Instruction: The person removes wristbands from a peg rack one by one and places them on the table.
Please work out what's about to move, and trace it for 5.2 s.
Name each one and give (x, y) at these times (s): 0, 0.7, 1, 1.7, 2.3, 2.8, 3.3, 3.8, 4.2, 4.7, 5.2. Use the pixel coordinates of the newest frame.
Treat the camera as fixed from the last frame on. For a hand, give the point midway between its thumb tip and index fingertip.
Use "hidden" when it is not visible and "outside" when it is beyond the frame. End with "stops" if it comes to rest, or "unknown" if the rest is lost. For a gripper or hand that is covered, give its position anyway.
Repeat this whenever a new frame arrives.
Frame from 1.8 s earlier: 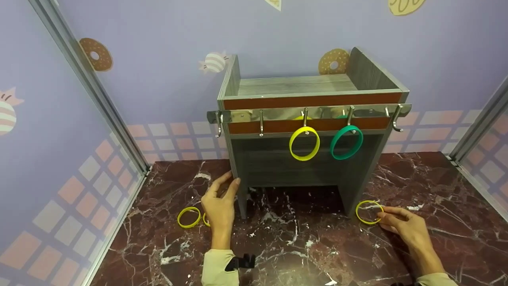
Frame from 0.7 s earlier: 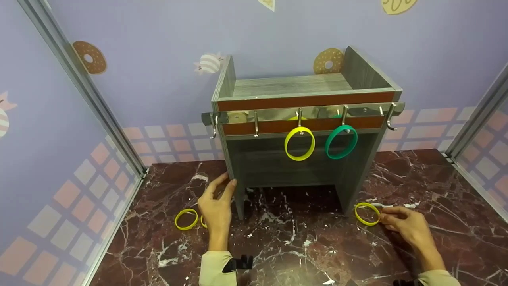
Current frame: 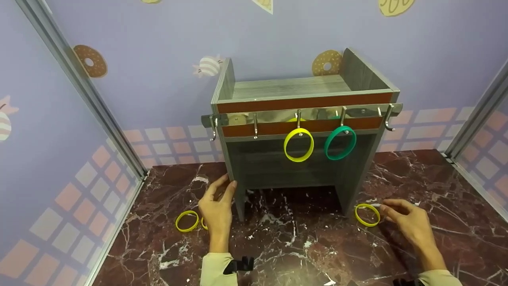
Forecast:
green wristband: (341, 143) (341, 143) (341, 143) (341, 143) (341, 143) (341, 144) (342, 143) (344, 150) (351, 157) (363, 162) (377, 165)
right hand: (378, 200) (376, 179) (370, 172) (358, 160) (343, 149) (344, 149) (348, 145) (350, 152) (359, 160) (371, 164) (386, 168)

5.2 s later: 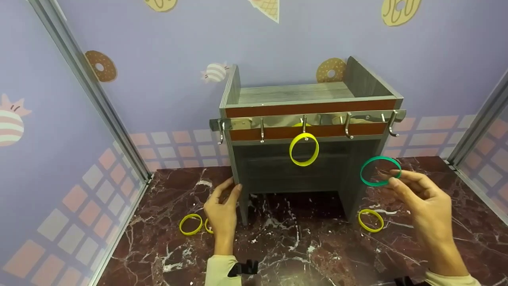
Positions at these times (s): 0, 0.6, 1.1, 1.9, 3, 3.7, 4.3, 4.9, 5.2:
green wristband: (380, 171) (391, 172) (394, 175) (393, 185) (396, 201) (398, 208) (397, 212) (396, 216) (397, 218)
right hand: (389, 174) (399, 175) (401, 179) (400, 189) (402, 201) (402, 207) (402, 212) (404, 216) (406, 217)

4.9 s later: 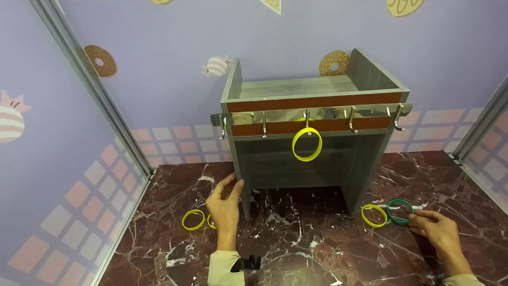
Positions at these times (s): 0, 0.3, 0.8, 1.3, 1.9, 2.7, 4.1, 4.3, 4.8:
right hand: (407, 211) (410, 212) (408, 202) (393, 189) (377, 182) (353, 177) (315, 161) (313, 159) (310, 154)

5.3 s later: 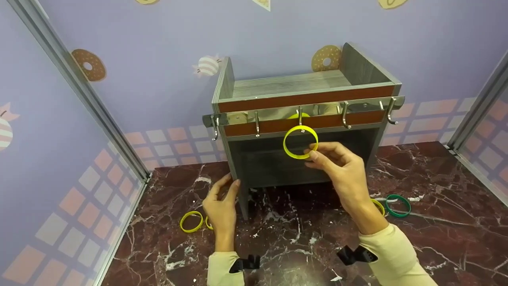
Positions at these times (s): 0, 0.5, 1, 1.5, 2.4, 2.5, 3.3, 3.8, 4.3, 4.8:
yellow wristband: (301, 142) (300, 142) (302, 145) (310, 153) (337, 161) (341, 162) (373, 162) (393, 162) (408, 168) (420, 177)
right hand: (308, 148) (310, 144) (314, 145) (322, 153) (347, 162) (350, 163) (382, 163) (402, 164) (416, 170) (428, 177)

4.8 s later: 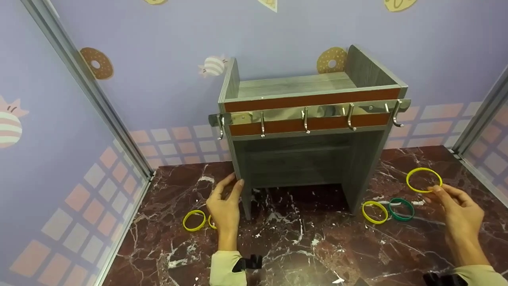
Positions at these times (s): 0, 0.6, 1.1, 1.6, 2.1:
yellow wristband: (424, 180) (432, 191) (428, 200) (426, 205) (425, 208)
right hand: (432, 181) (438, 192) (434, 200) (433, 205) (436, 207)

